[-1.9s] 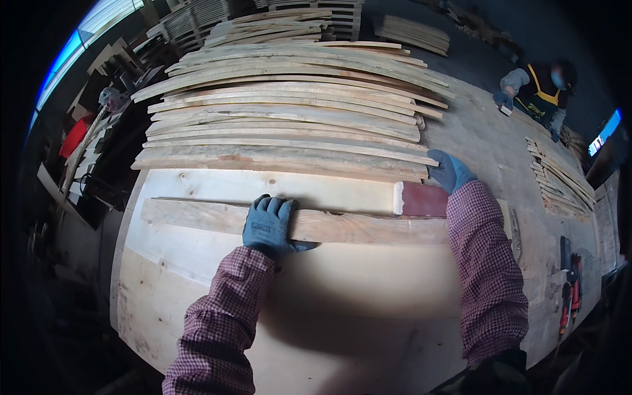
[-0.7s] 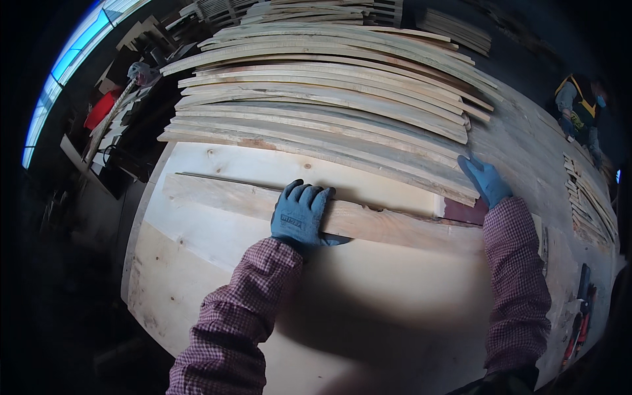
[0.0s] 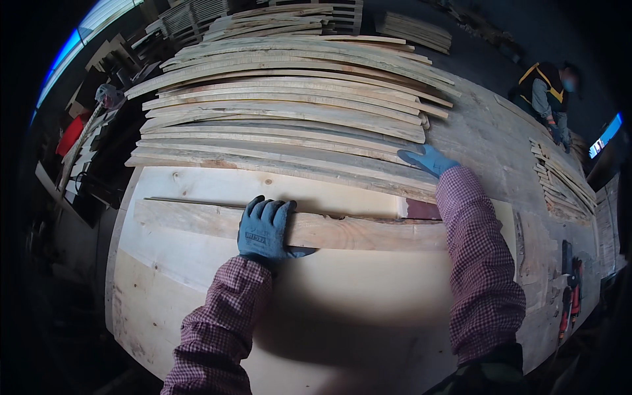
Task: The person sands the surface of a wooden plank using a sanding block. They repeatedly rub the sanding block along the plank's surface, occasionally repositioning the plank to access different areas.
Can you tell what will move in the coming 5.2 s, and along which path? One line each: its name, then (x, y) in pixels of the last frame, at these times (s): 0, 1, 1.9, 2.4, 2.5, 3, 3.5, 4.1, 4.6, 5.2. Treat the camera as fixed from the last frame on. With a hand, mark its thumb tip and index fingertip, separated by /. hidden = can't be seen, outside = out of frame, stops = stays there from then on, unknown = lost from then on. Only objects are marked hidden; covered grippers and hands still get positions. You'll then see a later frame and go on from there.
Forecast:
dark red sanding block: (421, 209) (421, 209) (421, 209) (421, 209) (421, 209) (421, 209) (421, 209) (421, 209) (421, 209) (418, 194)
pale curved wooden plank: hidden (253, 173) (154, 307) (267, 385) (267, 385) (267, 385) (262, 371) (280, 331) (303, 276) (297, 282)
pair of gray-stained wooden planks: hidden (274, 150) (213, 288) (236, 369) (233, 370) (255, 339) (259, 350) (295, 334) stops
left hand: (311, 243)/(291, 204) (320, 243)/(298, 198) (253, 275)/(289, 262) outside/(313, 378) outside/(311, 375) (318, 360)/(332, 374) (282, 368)/(275, 341) (298, 352)/(288, 322) (270, 294)/(261, 248) (272, 299)/(260, 252)
right hand: (400, 159)/(415, 147) (413, 220)/(419, 166) outside/(451, 392) outside outside/(445, 389) (438, 358)/(446, 336) (441, 347)/(459, 316) (459, 303)/(470, 278) (434, 209)/(453, 177) (409, 205)/(424, 171)

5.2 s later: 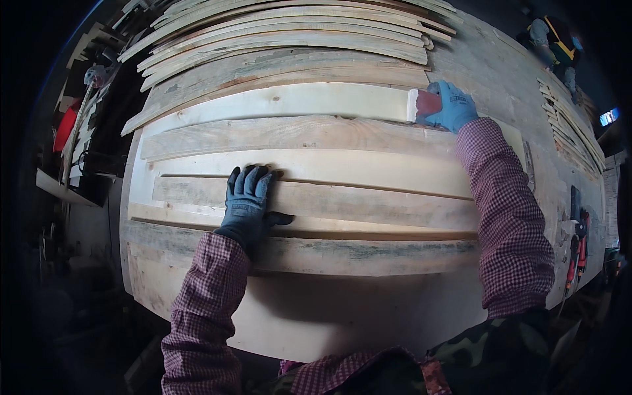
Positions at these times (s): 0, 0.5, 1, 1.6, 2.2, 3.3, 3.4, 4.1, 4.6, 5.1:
dark red sanding block: (427, 105) (583, 201) (518, 338) (488, 295) (477, 294) (492, 294) (506, 291) (336, 310) (389, 309) (477, 292)
pale curved wooden plank: (311, 200) (333, 184) (360, 278) (360, 272) (356, 274) (361, 271) (362, 271) (384, 273) (337, 284) (342, 282)
left hand: (287, 219)/(273, 171) (280, 210)/(264, 167) (305, 308)/(283, 281) (286, 305)/(280, 278) (281, 305)/(275, 280) (282, 303)/(280, 275) (282, 302)/(281, 275) (287, 303)/(279, 269) (269, 304)/(246, 265) (268, 302)/(244, 260)
right hand: (418, 120)/(431, 90) (605, 182)/(588, 157) (522, 324)/(528, 309) (459, 289)/(480, 273) (450, 291)/(470, 275) (459, 291)/(483, 279) (479, 286)/(501, 276) (340, 321)/(344, 301) (384, 315)/(386, 296) (463, 293)/(477, 270)

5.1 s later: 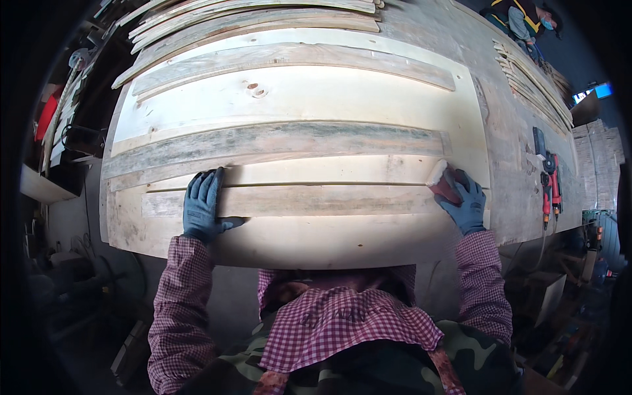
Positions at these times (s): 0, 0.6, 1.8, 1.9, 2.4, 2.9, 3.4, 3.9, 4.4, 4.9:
dark red sanding block: (444, 182) (257, 215) (189, 174) (270, 175) (138, 191) (257, 189) (143, 195) (143, 191) (143, 206) (146, 222)
pale curved wooden plank: (311, 200) (337, 199) (287, 196) (300, 197) (267, 192) (299, 193) (258, 203) (253, 201) stops
left hand: (239, 220)/(217, 168) (230, 236)/(222, 173) (208, 185)/(173, 167) (286, 192)/(253, 161) (153, 193)/(128, 187) (273, 207)/(241, 174) (156, 195)/(132, 196) (156, 192)/(131, 193) (151, 203)/(132, 207) (155, 220)/(134, 221)
right hand: (433, 201)/(442, 174) (275, 225)/(266, 198) (394, 167)/(399, 163) (396, 167)/(401, 162) (403, 168)/(403, 162) (349, 213)/(351, 170) (354, 220)/(357, 182) stops

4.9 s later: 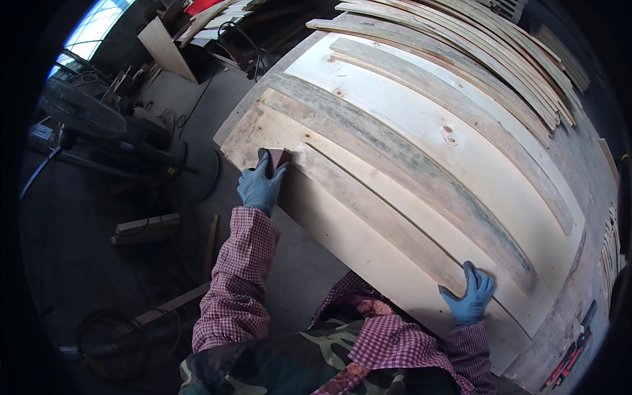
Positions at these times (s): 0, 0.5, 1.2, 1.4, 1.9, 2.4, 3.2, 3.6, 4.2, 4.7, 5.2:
dark red sanding block: (276, 160) (279, 160) (289, 133) (331, 161) (306, 158) (324, 184) (277, 136) (379, 214) (462, 281) (349, 174) (473, 291)
pale curved wooden plank: (385, 215) (384, 216) (386, 213) (385, 219) (381, 233) (381, 234) (372, 227) (401, 249) (385, 246) (406, 262) (428, 254)
left hand: (289, 166)/(264, 150) (289, 171)/(268, 149) (301, 137)/(279, 125) (342, 178)/(324, 149) (319, 175)/(302, 145) (337, 204)/(316, 169) (287, 141)/(267, 134) (386, 235)/(376, 195) (447, 302)/(469, 270) (355, 195)/(353, 157) (458, 309)/(492, 264)
right hand: (443, 287)/(468, 263) (444, 287)/(470, 263) (443, 288)/(469, 262) (445, 287)/(469, 262) (446, 288)/(457, 274) (448, 291)/(456, 274) (443, 289)/(452, 274) (447, 289)/(456, 274) (467, 310)/(477, 302) (464, 306)/(475, 297) (465, 300)/(504, 275)

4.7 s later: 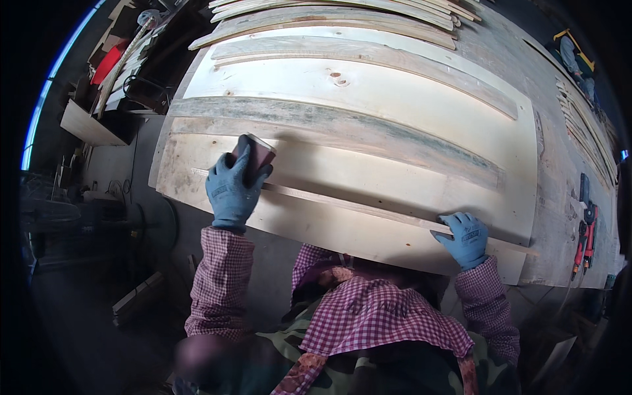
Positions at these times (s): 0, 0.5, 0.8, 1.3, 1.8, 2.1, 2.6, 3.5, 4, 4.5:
dark red sanding block: (255, 156) (426, 209) (396, 193) (340, 195) (513, 192) (413, 171) (545, 225) (467, 208) (425, 200) (466, 201)
pale curved wooden plank: (346, 212) (350, 191) (335, 180) (412, 196) (403, 181) (421, 182) (425, 192) (410, 201) (400, 200) (402, 199)
left hand: (269, 172)/(251, 140) (423, 235)/(431, 173) (397, 223)/(399, 144) (317, 177)/(325, 163) (338, 180)/(330, 165) (331, 179)/(324, 160) (322, 178)/(320, 161) (326, 200)/(326, 160) (329, 200)/(330, 162) (337, 200)/(340, 164)
right hand: (436, 231)/(443, 218) (428, 223)/(456, 181) (402, 225)/(407, 179) (357, 221)/(357, 186) (499, 204)/(525, 194) (412, 199)/(437, 166) (535, 228)/(548, 231) (464, 227)/(487, 215) (427, 223)/(447, 202) (450, 221)/(482, 190)

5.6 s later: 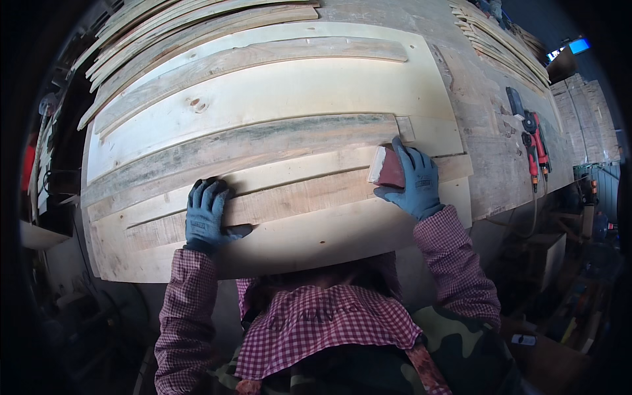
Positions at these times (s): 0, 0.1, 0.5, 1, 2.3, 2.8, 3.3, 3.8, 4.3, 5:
dark red sanding block: (387, 167) (387, 167) (391, 174) (402, 176) (402, 176) (364, 172) (432, 156) (360, 169) (409, 167) (460, 165)
pale curved wooden plank: (301, 197) (300, 197) (304, 195) (300, 197) (281, 198) (293, 199) (304, 195) (317, 191) (326, 195) (327, 210)
left hand: (247, 226)/(228, 188) (247, 226)/(228, 188) (249, 226)/(230, 189) (248, 225)/(230, 186) (327, 234)/(320, 214) (243, 214)/(219, 185) (238, 223)/(216, 187) (232, 224)/(215, 191) (231, 235)/(213, 204) (238, 234)/(228, 220)
right hand: (377, 190)/(399, 141) (374, 193)/(396, 140) (372, 213)/(380, 131) (361, 177)/(355, 157) (336, 200)/(339, 196) (356, 201)/(372, 153) (417, 170)/(440, 149) (358, 192)/(376, 161) (395, 188)/(418, 157) (451, 183)/(473, 165)

